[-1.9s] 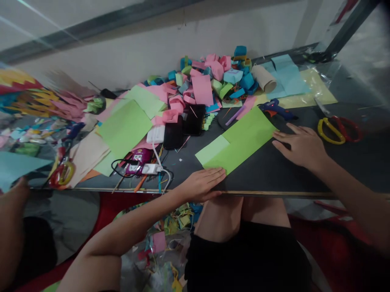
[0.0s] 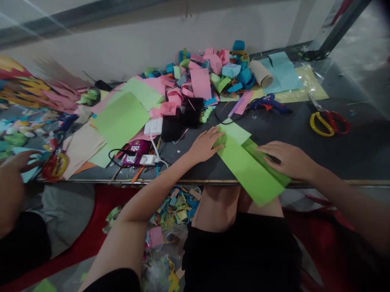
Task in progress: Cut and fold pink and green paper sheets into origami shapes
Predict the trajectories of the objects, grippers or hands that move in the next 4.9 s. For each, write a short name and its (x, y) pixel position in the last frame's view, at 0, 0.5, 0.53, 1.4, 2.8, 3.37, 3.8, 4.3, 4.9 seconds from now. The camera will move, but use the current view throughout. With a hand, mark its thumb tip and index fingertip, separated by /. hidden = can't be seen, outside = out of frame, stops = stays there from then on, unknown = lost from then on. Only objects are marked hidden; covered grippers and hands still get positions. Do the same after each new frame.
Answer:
folded green paper sheet: (250, 164) (232, 170) (232, 169) (233, 167) (233, 168) (234, 168) (237, 165) (237, 162) (234, 162)
left hand: (220, 144)/(223, 134) (222, 149)/(229, 149) (222, 150)/(229, 150) (215, 163)/(224, 152) (226, 156)/(225, 128) unknown
right hand: (263, 158)/(251, 150) (259, 160)/(245, 146) (259, 162)/(243, 149) (246, 151)/(238, 138) (243, 147)/(238, 133) (243, 147)/(237, 131) (243, 144)/(237, 129) (248, 140)/(239, 124) (243, 144)/(235, 130)

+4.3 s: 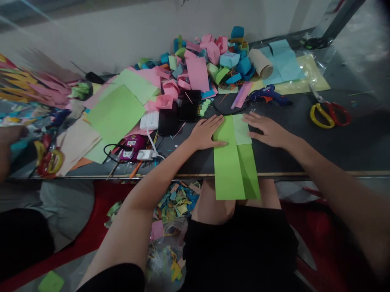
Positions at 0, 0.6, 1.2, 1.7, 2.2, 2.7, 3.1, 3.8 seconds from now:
folded green paper sheet: (236, 156) (233, 156) (234, 156) (234, 157) (233, 155) (235, 156) (231, 137) (229, 122)
left hand: (226, 144)/(225, 118) (227, 145)/(224, 119) (226, 145)/(223, 119) (225, 146)/(225, 122) (226, 145)/(225, 121) (227, 144)/(225, 121) (220, 139)/(223, 128) (213, 130)/(215, 133)
right hand: (247, 133)/(238, 117) (242, 138)/(233, 123) (244, 136)/(235, 123) (243, 138)/(235, 124) (250, 185)/(226, 165) (241, 151)/(228, 148) (236, 144)/(237, 146) (233, 137)/(241, 138)

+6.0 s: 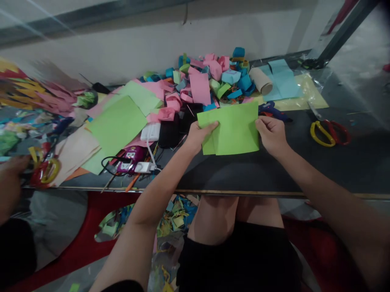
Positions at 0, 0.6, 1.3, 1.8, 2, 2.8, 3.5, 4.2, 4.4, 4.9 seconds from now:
folded green paper sheet: (231, 130) (231, 129) (243, 138) (231, 150) (243, 134) (240, 125) (238, 124) (241, 126) (238, 124) (237, 112)
left hand: (215, 122)/(213, 121) (214, 119)/(211, 115) (259, 125)/(251, 130) (262, 126)/(257, 129) (251, 131)/(243, 120) (217, 135)/(225, 118) (214, 120)/(216, 118) (220, 127)/(221, 125) (220, 124)/(214, 122) (221, 127)/(218, 129)
right hand: (253, 119)/(254, 131) (248, 125)/(250, 135) (253, 132)/(249, 138) (253, 132)/(248, 140) (263, 130)/(256, 134) (254, 116)/(253, 124) (266, 129)/(267, 113) (263, 130)/(265, 126) (260, 124)/(265, 128) (251, 127)/(253, 133)

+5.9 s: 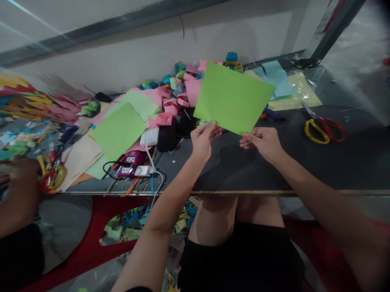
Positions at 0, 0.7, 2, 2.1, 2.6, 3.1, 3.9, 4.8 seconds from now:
folded green paper sheet: (232, 99) (241, 99) (232, 117) (232, 117) (229, 117) (226, 116) stops
left hand: (214, 119)/(215, 125) (230, 124)/(235, 124) (218, 127)/(215, 124) (218, 126)/(213, 124) (218, 127)/(214, 125) (222, 132)/(221, 129) (221, 135)/(217, 130) (207, 119)/(205, 127)
right hand: (240, 133)/(243, 138) (239, 135)/(238, 134) (239, 134)/(242, 138) (238, 134)/(241, 138) (237, 130)/(239, 135) (237, 127)/(239, 130) (239, 129)/(242, 129) (236, 132)/(239, 134)

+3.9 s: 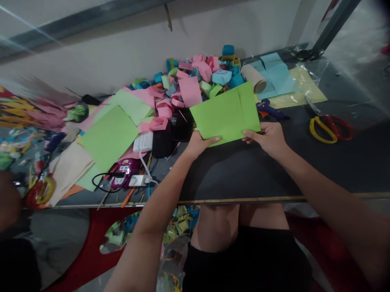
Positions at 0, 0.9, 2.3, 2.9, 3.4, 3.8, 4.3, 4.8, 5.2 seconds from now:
folded green paper sheet: (227, 115) (225, 117) (223, 126) (230, 121) (229, 144) (229, 145) (223, 110) (225, 114) (225, 110)
left hand: (221, 139)/(216, 132) (204, 122)/(203, 130) (195, 116)/(199, 116) (219, 138)/(214, 134) (220, 143)/(220, 133) (221, 144)/(220, 135) (217, 130)/(214, 131) (218, 129)/(212, 131) (222, 134)/(218, 133)
right hand: (241, 132)/(243, 131) (237, 136)/(240, 137) (235, 142)/(238, 141) (240, 134)/(243, 134) (239, 138)/(242, 137) (239, 137)/(242, 134) (239, 133)/(243, 132) (239, 133)/(242, 140) (243, 129)/(244, 137)

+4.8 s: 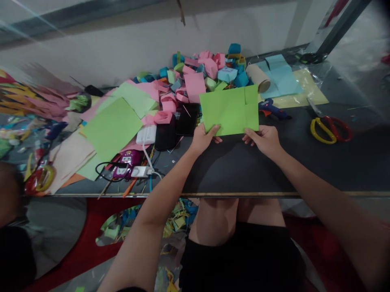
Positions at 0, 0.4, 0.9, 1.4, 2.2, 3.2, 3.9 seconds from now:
folded green paper sheet: (230, 110) (230, 106) (235, 105) (241, 104) (233, 112) (227, 114) (230, 119)
left hand: (222, 124)/(216, 126) (226, 129)/(221, 129) (232, 127)/(228, 131) (224, 123)/(223, 131) (206, 115)/(206, 117) (225, 133)/(221, 126) (218, 128)/(216, 127)
right hand: (242, 129)/(245, 137) (247, 125)/(247, 134) (246, 128)/(242, 131) (245, 124)/(244, 130) (237, 131)/(236, 135) (244, 125)/(243, 132) (243, 132)/(245, 134)

